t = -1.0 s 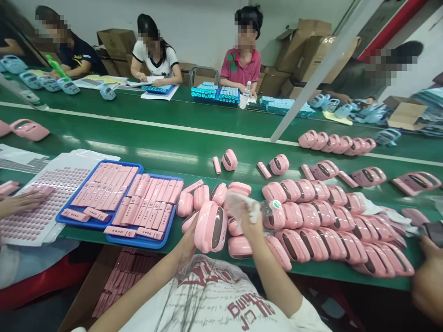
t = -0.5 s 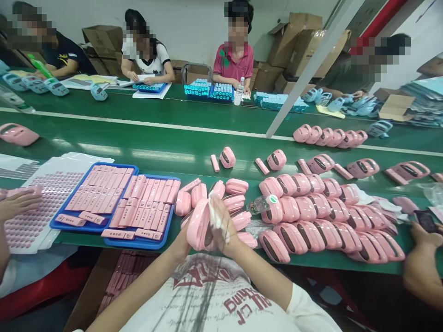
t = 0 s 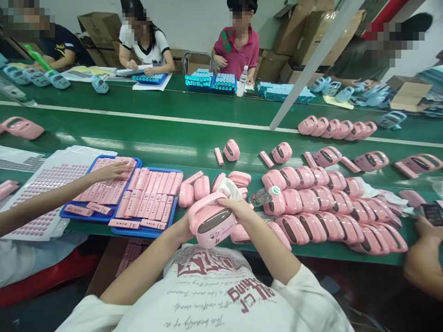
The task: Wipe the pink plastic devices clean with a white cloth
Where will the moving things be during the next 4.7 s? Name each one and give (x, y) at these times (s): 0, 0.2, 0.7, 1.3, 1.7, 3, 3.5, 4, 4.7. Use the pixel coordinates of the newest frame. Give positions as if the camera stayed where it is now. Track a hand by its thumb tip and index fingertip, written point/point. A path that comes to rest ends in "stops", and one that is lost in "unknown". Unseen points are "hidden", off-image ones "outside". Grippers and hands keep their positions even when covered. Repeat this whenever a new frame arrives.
white cloth: (230, 191) (233, 185) (225, 198) (211, 180) (200, 143) (219, 175) (202, 212) (227, 181) (215, 205)
pink speaker with handle: (212, 221) (214, 214) (202, 210) (198, 206) (196, 156) (199, 146) stops
pink stick microphone: hidden hidden hidden hidden hidden (155, 176) (198, 176) (197, 193) (182, 167)
left hand: (206, 203)/(211, 203) (200, 195)/(216, 201) (194, 210)/(195, 204) (186, 207)/(188, 194) (172, 193)/(172, 188) (186, 191)/(189, 190) (182, 183)/(214, 196) (198, 184)/(213, 194) (187, 177)/(187, 177)
right hand: (216, 201)/(214, 192) (217, 190)/(219, 188) (219, 192)/(211, 194) (195, 187)/(200, 184) (194, 150)/(197, 147) (230, 162)/(221, 158) (202, 227)/(185, 215) (230, 174)/(224, 165) (219, 193)/(210, 191)

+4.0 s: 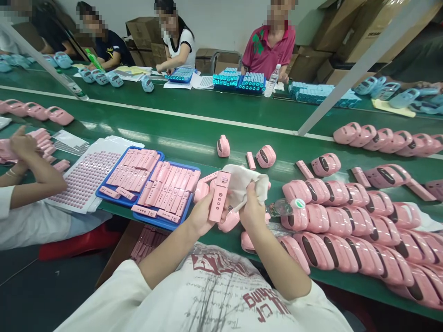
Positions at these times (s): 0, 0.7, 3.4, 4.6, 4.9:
white cloth: (246, 185) (231, 207) (327, 207) (216, 215) (211, 225)
pink speaker with handle: (201, 192) (201, 192) (190, 233) (207, 205) (212, 197)
pink stick microphone: (219, 196) (202, 164) (210, 156) stops
clear plastic bottle: (285, 207) (285, 207) (296, 209) (281, 209) (281, 209)
left hand: (216, 184)/(230, 196) (205, 175)/(204, 174) (194, 244)/(181, 231) unknown
right hand: (251, 179)/(245, 168) (236, 196)/(227, 192) (321, 201)/(324, 197) (216, 227)/(209, 207) (217, 230)/(209, 214)

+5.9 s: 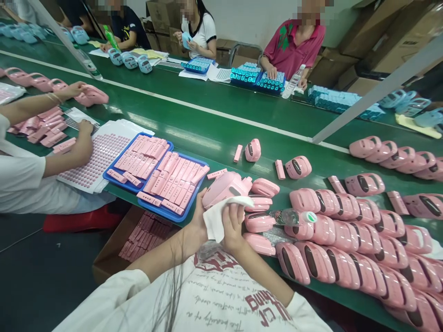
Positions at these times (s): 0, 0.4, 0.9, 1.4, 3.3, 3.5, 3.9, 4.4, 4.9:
white cloth: (221, 216) (238, 177) (231, 144) (234, 134) (258, 209) (254, 209) (252, 213) (262, 204) (220, 209)
pink speaker with handle: (223, 191) (227, 201) (221, 162) (225, 142) (236, 140) stops
pink stick microphone: hidden hidden hidden (161, 182) (216, 199) (218, 201) (219, 205) (217, 206) (210, 226)
left hand: (213, 187)/(231, 192) (215, 196)/(225, 197) (182, 186)/(178, 181) (166, 184)/(162, 182) (216, 189)/(227, 190) (220, 194)/(227, 191) (223, 195)/(228, 194) (219, 188)/(228, 197) (221, 192)/(229, 197)
right hand: (218, 226)/(224, 211) (242, 178)/(230, 179) (221, 153)/(224, 150) (224, 135)/(227, 136) (272, 195)/(262, 191) (269, 195)/(257, 191) (268, 197)/(253, 194) (271, 199)/(258, 191) (216, 216)/(216, 196)

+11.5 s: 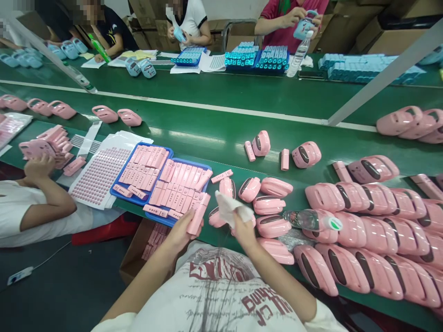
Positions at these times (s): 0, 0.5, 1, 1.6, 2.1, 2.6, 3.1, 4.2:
white cloth: (233, 209) (232, 217) (331, 224) (338, 215) (332, 212) (326, 209) (321, 206) (200, 191)
pink speaker with handle: (227, 187) (227, 187) (227, 187) (229, 183) (215, 199) (203, 207) (205, 222) (161, 195)
pink stick microphone: (199, 213) (209, 154) (210, 137) (214, 144) stops
clear plastic bottle: (313, 220) (313, 220) (313, 220) (307, 216) (304, 216) (302, 216) (299, 217) (310, 214)
left hand: (195, 207)/(201, 216) (209, 157)/(207, 153) (209, 147)/(208, 140) (231, 189)/(230, 186) (209, 191)/(211, 183) (198, 199)/(199, 191) (202, 209)/(206, 196) (169, 186)/(182, 179)
right hand: (231, 207)/(226, 198) (240, 210)/(228, 212) (335, 223)/(339, 216) (341, 219)/(349, 213) unknown

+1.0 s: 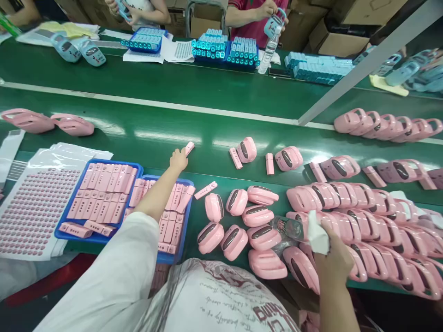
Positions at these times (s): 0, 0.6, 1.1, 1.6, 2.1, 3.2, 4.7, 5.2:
white cloth: (318, 233) (322, 224) (317, 221) (312, 219) (307, 217) (186, 228) (263, 224) (257, 223)
pink speaker with handle: (215, 207) (217, 202) (209, 248) (196, 273) (200, 322) (95, 307) (181, 149) (177, 167)
pink stick microphone: (188, 148) (194, 161) stops
clear plastic bottle: (291, 228) (294, 224) (293, 226) (291, 228) (289, 230) (300, 229) stops
left hand: (188, 158)/(186, 149) (219, 207)/(217, 203) (199, 232)/(199, 215) (186, 247)/(185, 229) (194, 263)/(196, 238) (144, 244)/(161, 220) (189, 143)/(184, 139) unknown
right hand: (322, 234)/(323, 223) (326, 228)/(332, 221) unknown

